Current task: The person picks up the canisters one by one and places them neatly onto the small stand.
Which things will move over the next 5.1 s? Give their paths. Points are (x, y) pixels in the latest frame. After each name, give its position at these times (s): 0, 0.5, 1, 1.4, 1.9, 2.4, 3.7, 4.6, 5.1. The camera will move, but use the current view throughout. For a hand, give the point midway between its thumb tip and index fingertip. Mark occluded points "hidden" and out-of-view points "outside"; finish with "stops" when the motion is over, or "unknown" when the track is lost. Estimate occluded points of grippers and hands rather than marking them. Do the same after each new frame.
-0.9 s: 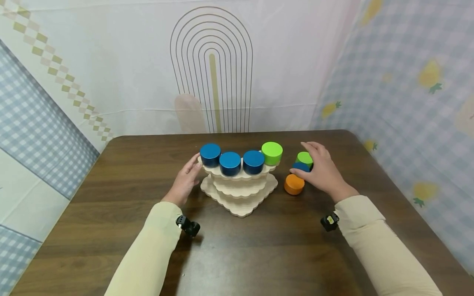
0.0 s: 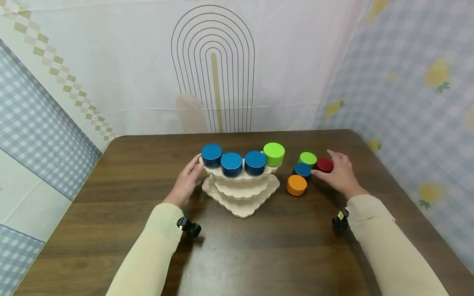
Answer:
red canister: (324, 166) (325, 165) (326, 166) (325, 166) (328, 169) (334, 168) (302, 176) (280, 180) (278, 178)
right hand: (322, 160) (322, 161) (325, 164) (324, 166) (329, 170) (334, 168) (301, 175) (280, 181) (277, 179)

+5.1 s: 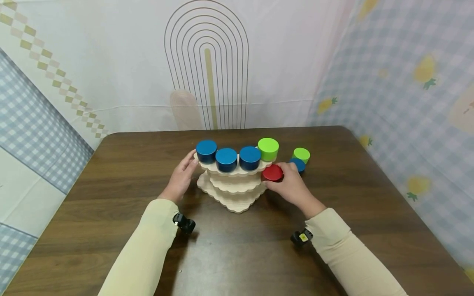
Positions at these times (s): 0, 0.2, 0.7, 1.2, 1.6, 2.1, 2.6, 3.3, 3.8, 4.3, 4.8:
red canister: (272, 173) (270, 173) (264, 174) (261, 175) stops
right hand: (271, 175) (269, 174) (261, 176) (258, 176) (262, 177) (277, 176) (291, 170) (293, 174) (292, 176) stops

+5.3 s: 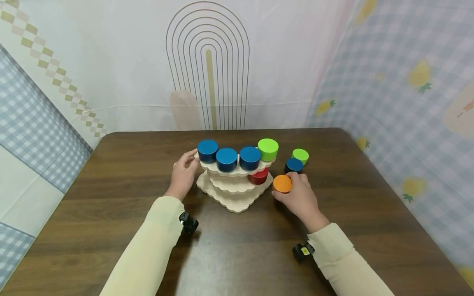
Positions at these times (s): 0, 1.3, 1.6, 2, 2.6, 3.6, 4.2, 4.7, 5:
orange canister: (282, 185) (250, 192) (242, 193) (239, 189) (237, 187) (237, 186) (230, 182) stops
right hand: (282, 184) (249, 193) (241, 193) (238, 190) (235, 189) (237, 187) (236, 186) (236, 185) (250, 182)

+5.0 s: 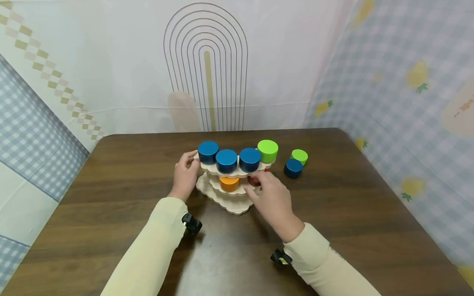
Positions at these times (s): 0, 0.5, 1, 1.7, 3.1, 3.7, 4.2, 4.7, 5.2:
blue canister: (293, 169) (293, 169) (293, 169) (294, 166) (293, 167) (287, 171) (278, 175) (272, 178) (269, 181)
right hand: (249, 184) (282, 175) (297, 163) (299, 159) (295, 167) (287, 171) (278, 175) (270, 179) (261, 181)

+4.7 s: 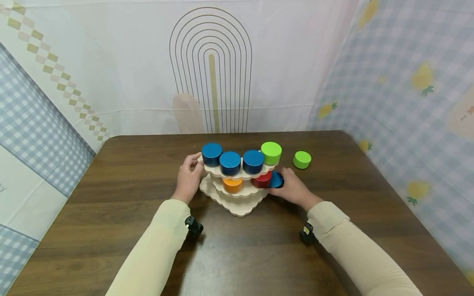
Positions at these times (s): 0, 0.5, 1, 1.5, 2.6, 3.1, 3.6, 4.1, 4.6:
blue canister: (275, 180) (272, 183) (270, 185) stops
right hand: (273, 181) (264, 183) (262, 182) (268, 184) (292, 161) (300, 155) (305, 156) stops

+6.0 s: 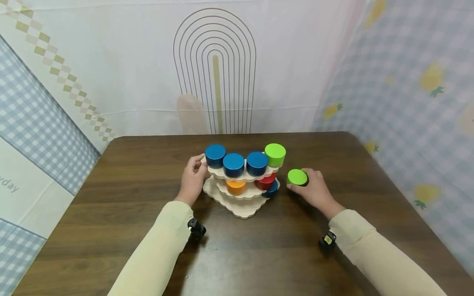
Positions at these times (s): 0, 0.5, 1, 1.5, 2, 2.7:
lime green canister: (297, 178) (288, 194) (275, 206) (263, 209) (253, 206) (249, 204)
right hand: (297, 178) (287, 193) (274, 205) (262, 208) (256, 208) (263, 204)

